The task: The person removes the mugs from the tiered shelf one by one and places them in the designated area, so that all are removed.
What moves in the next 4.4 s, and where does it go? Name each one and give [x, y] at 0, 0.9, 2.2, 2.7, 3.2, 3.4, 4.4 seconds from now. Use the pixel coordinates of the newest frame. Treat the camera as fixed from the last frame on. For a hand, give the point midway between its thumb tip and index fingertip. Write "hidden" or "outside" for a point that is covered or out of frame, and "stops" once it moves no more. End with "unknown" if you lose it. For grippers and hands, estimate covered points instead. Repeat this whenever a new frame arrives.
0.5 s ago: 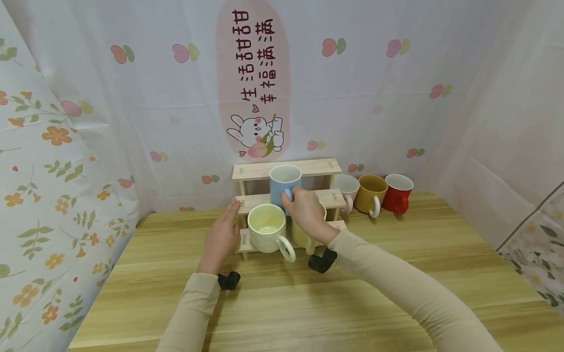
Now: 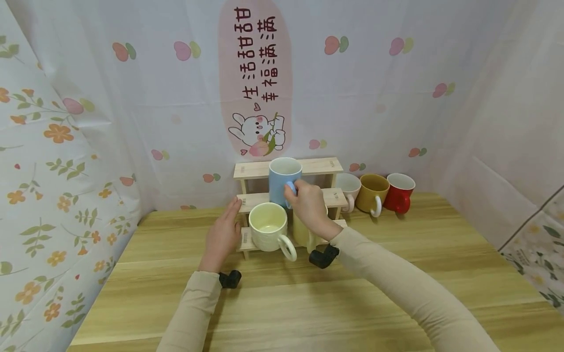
light blue mug: [285, 179] [319, 168] [375, 205] [371, 223] [369, 219] [369, 218] [366, 212]
right hand: [295, 193] [333, 186] [393, 222] [385, 234] [382, 233] [381, 232] [375, 227]

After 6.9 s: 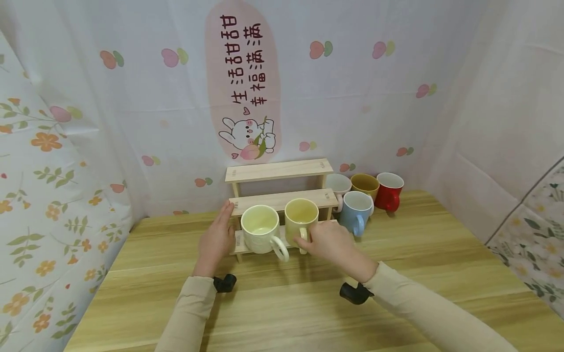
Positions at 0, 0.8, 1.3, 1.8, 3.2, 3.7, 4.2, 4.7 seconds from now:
pale yellow mug: [301, 222] [304, 222] [307, 224] [310, 227] [340, 249] [369, 252] [391, 241] [390, 227]
right hand: [307, 243] [319, 242] [326, 240] [329, 242] [360, 258] [389, 261] [413, 252] [407, 237]

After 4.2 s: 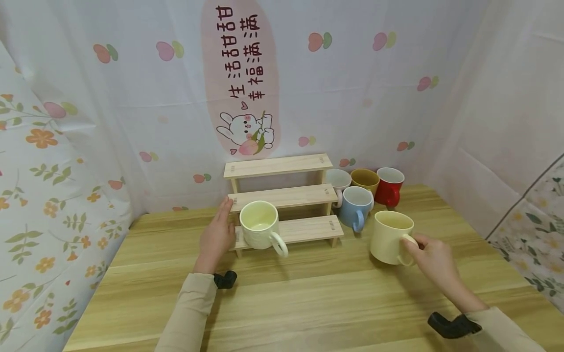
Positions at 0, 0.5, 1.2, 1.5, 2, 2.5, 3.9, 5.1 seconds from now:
pale yellow mug: [390, 237] [389, 223] [389, 212] [390, 210] [388, 207] [388, 204] stops
right hand: [412, 247] [407, 233] [404, 221] [402, 219] [399, 218] [394, 215] [336, 220] [285, 249]

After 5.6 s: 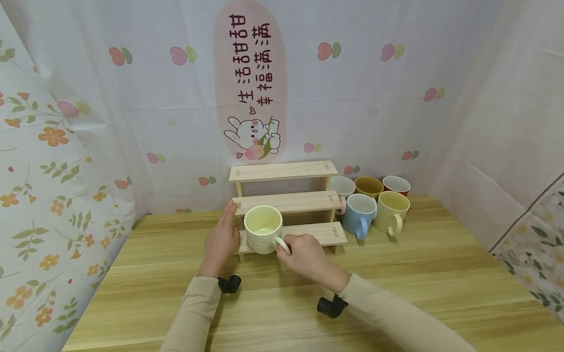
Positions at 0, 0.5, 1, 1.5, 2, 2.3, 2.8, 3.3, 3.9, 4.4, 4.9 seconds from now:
cream textured mug: [264, 229] [266, 231] [279, 232] [305, 228] [345, 226] [373, 227] [389, 236] [386, 242] [384, 238] stops
right hand: [285, 253] [286, 252] [301, 252] [327, 251] [365, 250] [395, 255] [415, 263] [409, 263] [404, 263] [401, 262] [404, 256]

